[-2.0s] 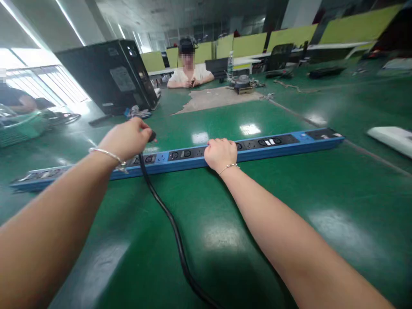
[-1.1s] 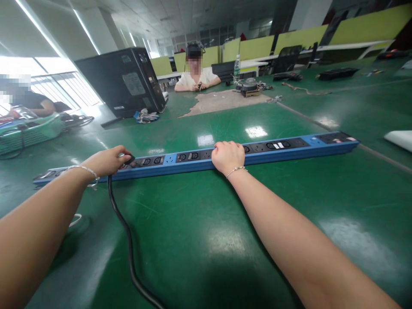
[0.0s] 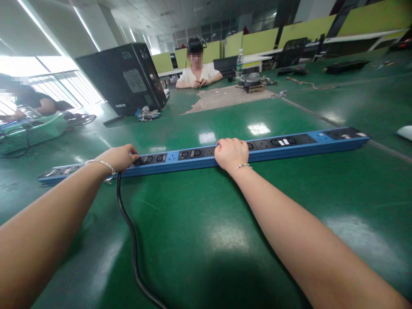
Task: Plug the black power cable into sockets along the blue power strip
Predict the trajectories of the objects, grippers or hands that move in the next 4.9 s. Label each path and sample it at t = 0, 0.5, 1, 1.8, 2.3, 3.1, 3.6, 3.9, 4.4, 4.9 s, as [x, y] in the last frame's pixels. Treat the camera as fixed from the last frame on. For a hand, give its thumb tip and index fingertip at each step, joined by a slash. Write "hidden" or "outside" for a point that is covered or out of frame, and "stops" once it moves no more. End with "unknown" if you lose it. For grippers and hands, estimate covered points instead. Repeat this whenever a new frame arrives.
black power cable: [131, 226] [138, 226] [137, 228] [139, 219] [160, 218] [165, 223] [169, 222] [176, 227] [177, 231] [174, 223]
left hand: [140, 156]/[135, 157] [139, 157]/[135, 157] [140, 156]/[135, 157] [130, 137]/[123, 141] [168, 145]/[166, 149] [174, 149]/[171, 151] [173, 150]/[172, 152] stops

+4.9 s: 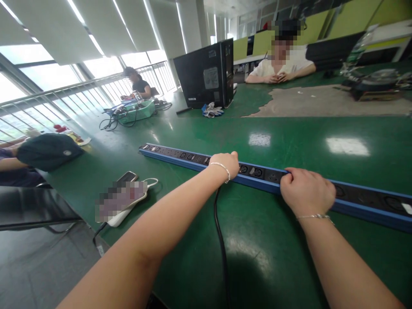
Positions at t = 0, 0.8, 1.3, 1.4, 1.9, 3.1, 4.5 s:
black power cable: [219, 230] [216, 217] [216, 208] [217, 208] [216, 210] [282, 231] [271, 229]
left hand: [234, 164]/[232, 161] [224, 162]/[228, 160] stops
right hand: [291, 175]/[287, 171] [252, 179]/[249, 166] [225, 168]/[226, 159] [225, 168]/[226, 159] [225, 167]/[226, 158] [276, 168]/[278, 163] [272, 170]/[274, 162]

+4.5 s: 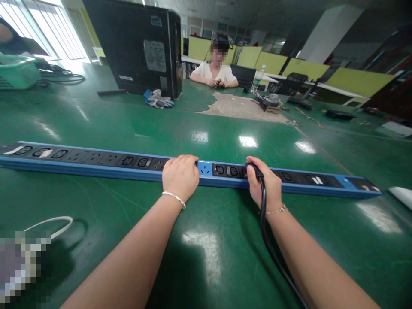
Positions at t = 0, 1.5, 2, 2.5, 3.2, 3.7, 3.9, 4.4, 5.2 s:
black power cable: [264, 232] [260, 246] [260, 247] [336, 259] [326, 259] [323, 265] [320, 262] [324, 268] [364, 273]
left hand: [194, 165]/[199, 161] [212, 171]/[211, 161] [211, 171]/[210, 161] stops
right hand: [250, 168]/[247, 159] [248, 171]/[246, 164] [249, 171]/[246, 166] [321, 163]/[308, 160] [308, 176]/[300, 169] [304, 179]/[300, 168] [303, 178]/[301, 170] [303, 179]/[299, 171] [354, 180]/[344, 177]

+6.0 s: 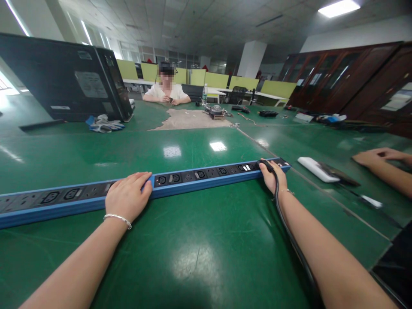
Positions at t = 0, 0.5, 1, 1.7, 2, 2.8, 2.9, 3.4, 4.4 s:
black power cable: [286, 227] [284, 222] [297, 219] [291, 218] [288, 217] [283, 216] [284, 215] [282, 218] [288, 216]
right hand: [261, 165]/[261, 160] [264, 162]/[261, 161] [283, 159]/[278, 157] [271, 163]/[268, 160] [271, 163]/[269, 159] [264, 160]/[263, 158] [266, 160]/[264, 159] [262, 164]/[261, 161] [277, 159]/[271, 156]

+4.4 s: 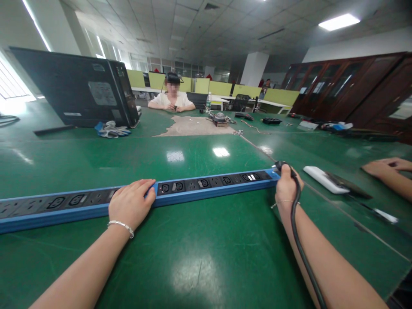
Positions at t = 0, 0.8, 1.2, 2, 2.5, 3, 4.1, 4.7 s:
black power cable: [295, 228] [262, 231] [254, 233] [263, 242] [224, 242] [215, 240] [200, 247] [198, 242]
right hand: [281, 168]/[276, 164] [240, 174]/[239, 171] [238, 178]/[238, 173] [246, 174]/[244, 171] [201, 179]/[199, 173] [195, 179]/[195, 174] [190, 184]/[192, 176] [191, 188]/[192, 178]

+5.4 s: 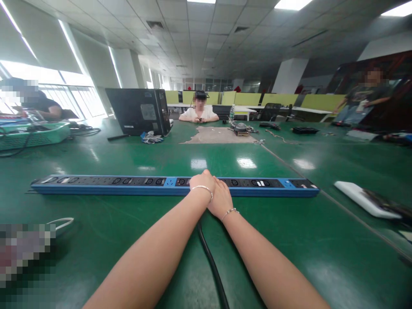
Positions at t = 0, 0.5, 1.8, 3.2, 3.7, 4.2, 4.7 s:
black power cable: [203, 240] hidden [155, 241] [162, 242] [160, 239] [151, 237] [129, 243]

